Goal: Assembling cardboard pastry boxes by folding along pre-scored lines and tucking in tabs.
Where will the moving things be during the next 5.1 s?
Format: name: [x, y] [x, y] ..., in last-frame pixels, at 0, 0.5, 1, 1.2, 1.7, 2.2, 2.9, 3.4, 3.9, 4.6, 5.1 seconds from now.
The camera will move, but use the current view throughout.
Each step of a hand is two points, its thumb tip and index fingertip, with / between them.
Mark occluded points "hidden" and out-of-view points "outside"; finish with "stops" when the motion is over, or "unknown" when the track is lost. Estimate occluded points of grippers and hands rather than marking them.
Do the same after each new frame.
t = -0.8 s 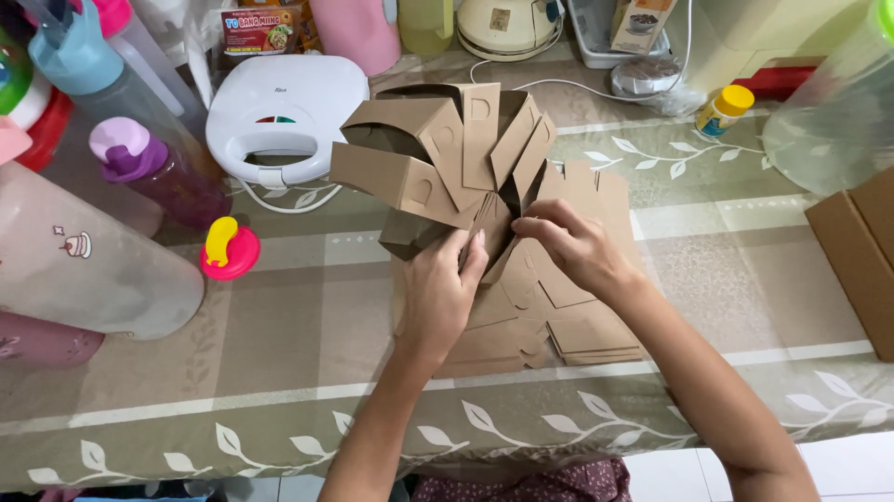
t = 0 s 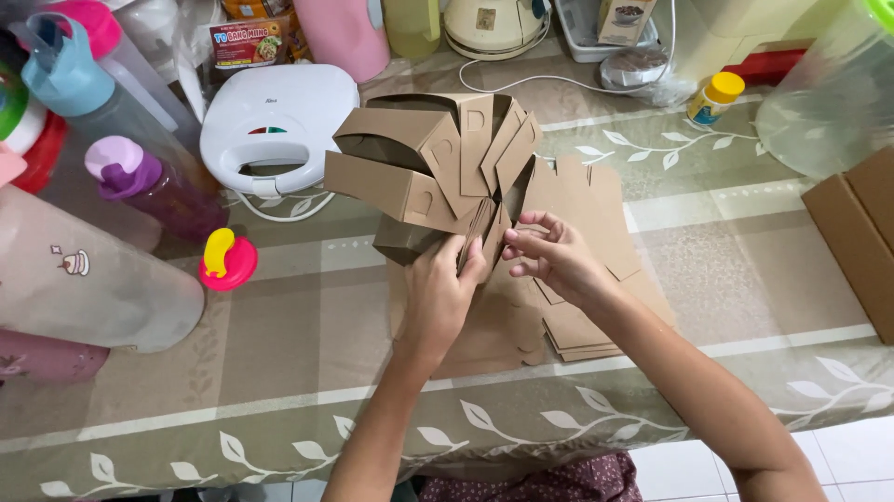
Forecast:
nested stack of folded brown cardboard boxes: [444, 179] [437, 181] [448, 182] [442, 178] [456, 185] [459, 187] [511, 150] [549, 137] [546, 137] [479, 189] [478, 187]
left hand: [478, 242]/[467, 265] [498, 233]/[487, 254] [498, 250]/[484, 237] [490, 247]/[479, 240] [500, 256]/[490, 253] [366, 209]/[352, 176] [501, 234]/[454, 158] [525, 238]/[502, 180] [513, 220]/[505, 170] [454, 259]/[452, 262] [449, 259]/[449, 271]
right hand: [510, 234]/[519, 222] [499, 233]/[506, 220] [509, 233]/[505, 217] [508, 239]/[505, 239] [523, 222]/[523, 228] [495, 257]/[517, 227] [556, 202]/[551, 195] [588, 187]/[566, 194] [546, 162]/[546, 154] [490, 253]/[504, 237] [480, 269]/[486, 262]

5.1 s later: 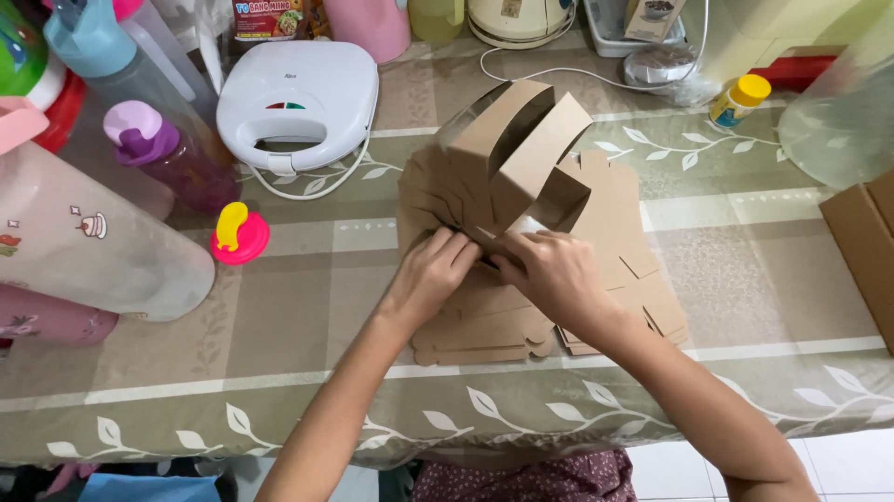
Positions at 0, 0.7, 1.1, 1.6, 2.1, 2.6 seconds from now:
nested stack of folded brown cardboard boxes: [503, 174] [500, 173] [500, 175] [512, 158] [504, 104] [491, 57]
left hand: [468, 246]/[468, 258] [455, 245]/[452, 246] [482, 258]/[440, 231] [496, 203]/[434, 200] [471, 137]/[445, 138] [485, 98]/[442, 92]
right hand: [499, 258]/[505, 251] [493, 253]/[503, 258] [485, 266]/[504, 256] [560, 174]/[550, 177] [573, 125]/[570, 130] [541, 81]/[543, 85]

